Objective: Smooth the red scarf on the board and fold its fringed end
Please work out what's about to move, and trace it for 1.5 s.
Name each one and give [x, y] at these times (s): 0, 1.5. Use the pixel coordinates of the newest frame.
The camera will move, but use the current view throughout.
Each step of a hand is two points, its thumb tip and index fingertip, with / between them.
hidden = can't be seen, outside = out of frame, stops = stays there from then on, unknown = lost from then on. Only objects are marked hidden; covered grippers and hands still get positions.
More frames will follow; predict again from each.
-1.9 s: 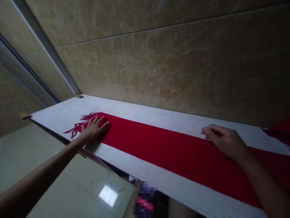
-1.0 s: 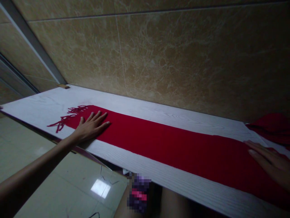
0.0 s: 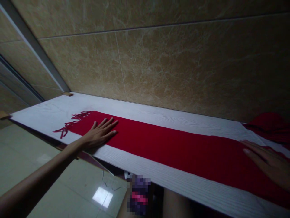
red fringed scarf: [174, 148] [168, 147]
left hand: [115, 133]/[117, 122] [107, 124]/[112, 119]

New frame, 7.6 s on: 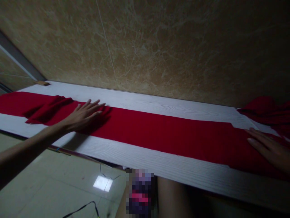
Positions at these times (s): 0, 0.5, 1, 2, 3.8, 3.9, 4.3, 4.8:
left hand: [100, 112]/[102, 106] [100, 120]/[103, 111] unknown
right hand: [247, 139]/[243, 131] [246, 140]/[243, 132] [247, 139]/[243, 131] [234, 140]/[229, 130] [206, 132]/[205, 121] [207, 129]/[206, 117] [209, 135]/[207, 123] unknown

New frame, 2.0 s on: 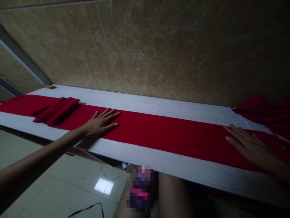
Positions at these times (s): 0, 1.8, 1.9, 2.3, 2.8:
right hand: [227, 138]/[224, 128] [201, 130]/[200, 120] [201, 127]/[202, 117] [203, 133]/[202, 123] unknown

